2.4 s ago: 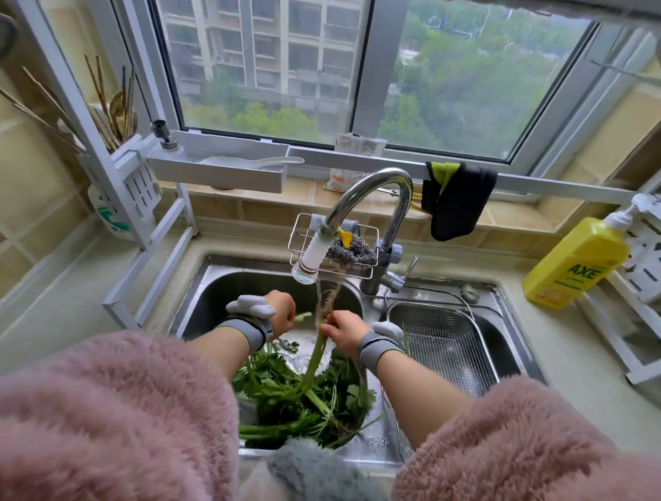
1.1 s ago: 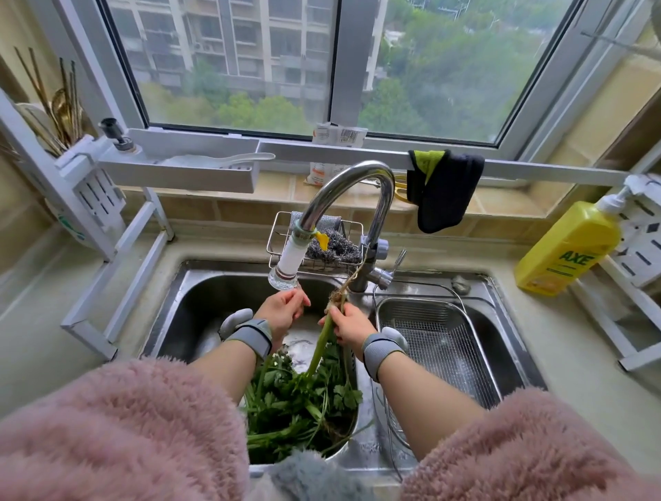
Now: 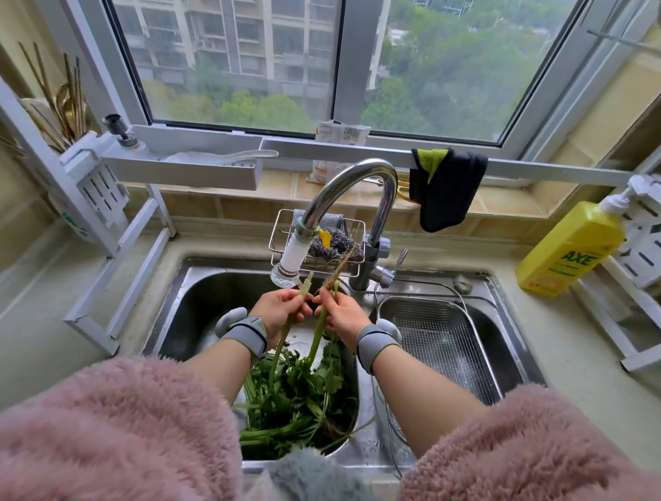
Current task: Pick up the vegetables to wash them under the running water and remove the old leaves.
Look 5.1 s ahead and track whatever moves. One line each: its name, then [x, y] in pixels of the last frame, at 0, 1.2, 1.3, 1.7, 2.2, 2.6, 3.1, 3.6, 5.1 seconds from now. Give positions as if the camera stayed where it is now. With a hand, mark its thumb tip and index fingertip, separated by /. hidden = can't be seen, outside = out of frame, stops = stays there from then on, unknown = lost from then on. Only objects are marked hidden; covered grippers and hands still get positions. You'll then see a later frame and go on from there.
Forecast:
leafy celery stalks: [314, 343] [306, 329] [308, 330] [310, 323] [313, 319] [319, 318] [311, 336] [292, 349] [234, 358]
left hand: [302, 298]/[314, 300] [307, 304]/[308, 311] [304, 308]/[307, 313] [293, 327]/[292, 333] [305, 308]/[309, 305] [305, 304]/[309, 308] [289, 324]/[285, 319] [299, 331]/[295, 331] [245, 326]/[242, 332]
right hand: [319, 286]/[312, 302] [315, 281]/[314, 283] [314, 283]/[312, 284] [319, 269]/[320, 276] [324, 265]/[319, 263] [331, 263]/[327, 265] [315, 298]/[320, 295] [290, 312]/[296, 307] [293, 286]/[293, 302]

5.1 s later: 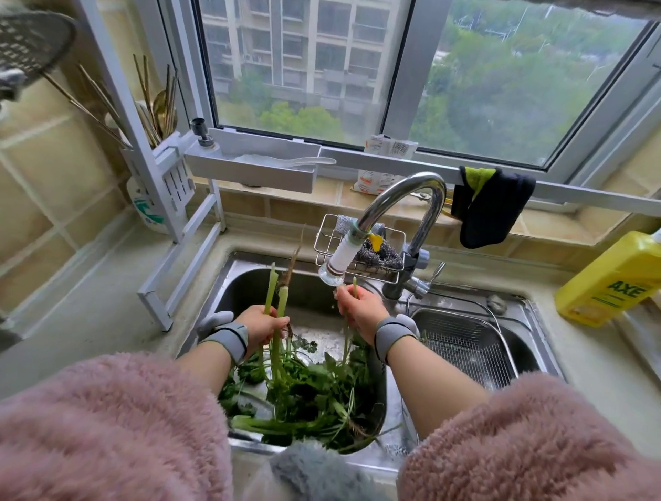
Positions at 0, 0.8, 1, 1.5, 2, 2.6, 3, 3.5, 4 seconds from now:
leafy celery stalks: [277, 346] [292, 346] [295, 346] [304, 346] [313, 350] [293, 347] [301, 344] [315, 351] [313, 350]
left hand: [288, 318]/[285, 323] [301, 313]/[299, 317] [313, 315]/[308, 318] [324, 320]/[319, 322] [335, 325]/[327, 327] [299, 321]/[308, 319] [303, 316]/[310, 311] [328, 330]/[322, 337] [324, 330]/[317, 332]
right hand: [336, 285]/[335, 300] [337, 284]/[332, 301] [339, 291]/[331, 290] [355, 275]/[342, 284] [339, 287]/[331, 297] [335, 282]/[329, 292] [337, 282]/[329, 290] [321, 305]/[322, 311] [326, 306]/[325, 312]

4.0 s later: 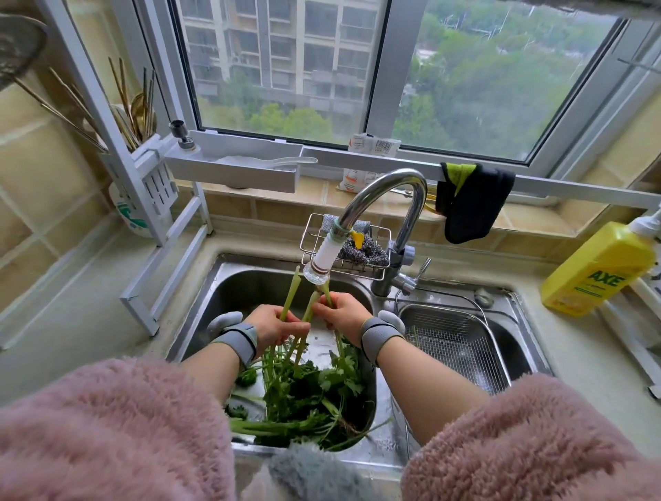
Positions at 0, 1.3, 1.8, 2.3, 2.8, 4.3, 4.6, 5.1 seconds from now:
leafy celery stalks: [299, 349] [283, 339] [269, 348] [273, 345] [283, 344] [299, 333] [301, 324] [290, 306]
left hand: [310, 329]/[303, 331] [301, 329]/[301, 336] [278, 321]/[281, 328] [285, 310]/[287, 315] [305, 315]/[300, 314] [314, 290]/[316, 293] [302, 282]/[304, 281] [276, 257]/[276, 257]
right hand: [312, 305]/[311, 311] [323, 309]/[326, 316] [322, 307]/[318, 313] [326, 271]/[320, 289] [323, 276]/[319, 288] [315, 287]/[319, 302] [320, 299]/[315, 313] [323, 313]/[324, 329]

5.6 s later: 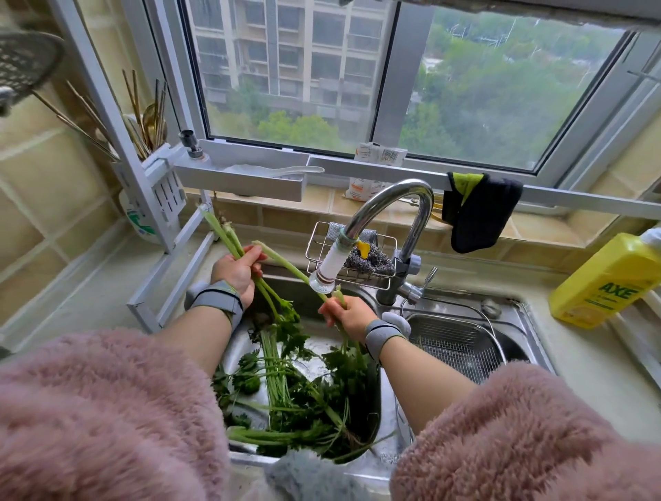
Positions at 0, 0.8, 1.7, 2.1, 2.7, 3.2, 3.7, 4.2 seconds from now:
leafy celery stalks: [277, 303] [275, 301] [285, 355] [300, 355] [316, 343] [325, 344] [347, 344] [338, 353]
left hand: [257, 248]/[257, 248] [250, 239]/[249, 240] [304, 308]/[311, 312] [321, 335]/[327, 344] [315, 325]/[310, 337] [315, 329]/[306, 338] [302, 321]/[294, 334] [310, 322]/[309, 327]
right hand: [326, 299]/[320, 316] [328, 317]/[329, 335] [333, 298]/[332, 303] [318, 306]/[320, 316] [320, 314]/[319, 325] [322, 326]/[325, 336] [332, 320]/[334, 330] [314, 311]/[314, 316]

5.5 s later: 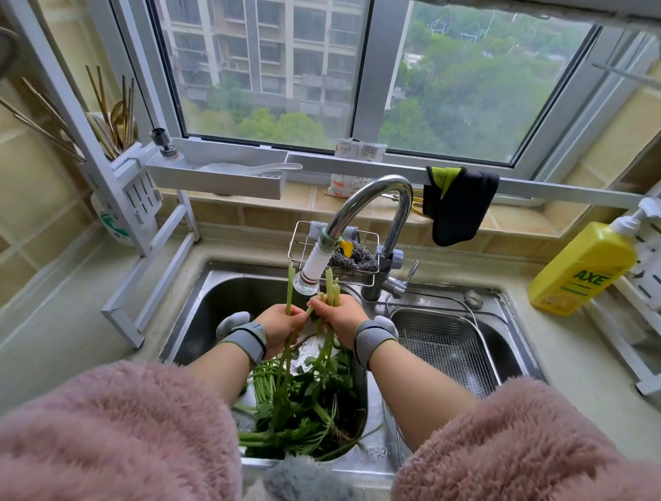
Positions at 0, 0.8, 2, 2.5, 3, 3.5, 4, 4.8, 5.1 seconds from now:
leafy celery stalks: [322, 349] [315, 347] [314, 346] [312, 352] [303, 356] [302, 356] [304, 357] [288, 354] [293, 354]
left hand: [307, 314]/[307, 324] [311, 307]/[312, 331] [306, 322]/[312, 325] [309, 309]/[309, 312] [311, 320]/[313, 318] [292, 308]/[294, 309] [310, 304]/[315, 311] [299, 301]/[300, 307] [310, 300]/[310, 306]
right hand: [309, 301]/[305, 307] [314, 297]/[311, 304] [318, 301]/[308, 301] [317, 307]/[317, 314] [307, 327]/[311, 326] [308, 315]/[296, 320] [312, 338]/[308, 330] [304, 317]/[314, 323] [298, 324]/[309, 326]

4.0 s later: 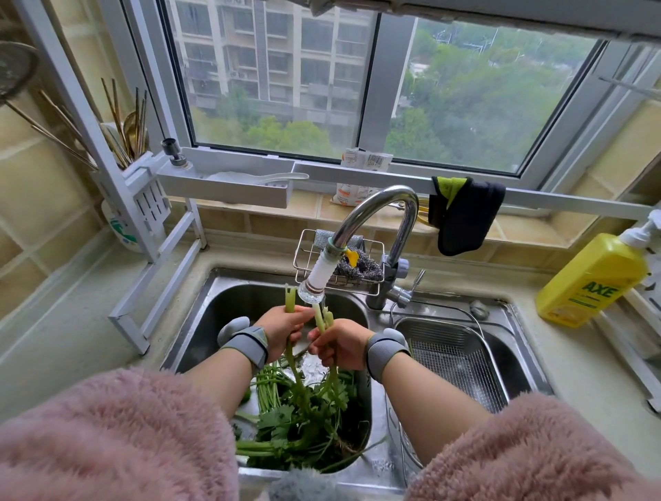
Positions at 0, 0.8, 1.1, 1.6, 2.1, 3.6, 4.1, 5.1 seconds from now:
leafy celery stalks: [308, 367] [292, 363] [298, 363] [308, 358] [303, 359] [310, 359] [308, 360] [306, 313]
left hand: [315, 313]/[320, 320] [304, 310]/[305, 316] [315, 309]/[315, 315] [302, 302]/[309, 308] [314, 310]/[313, 310] [322, 330]/[323, 326] [314, 320]/[321, 322] [287, 280]/[288, 277]
right hand: [317, 347]/[313, 339] [309, 326]/[318, 332] [303, 333]/[314, 335] [315, 311]/[314, 318] [311, 315]/[304, 319] [317, 306]/[310, 303] [323, 309]/[316, 302] [299, 312]/[303, 328]

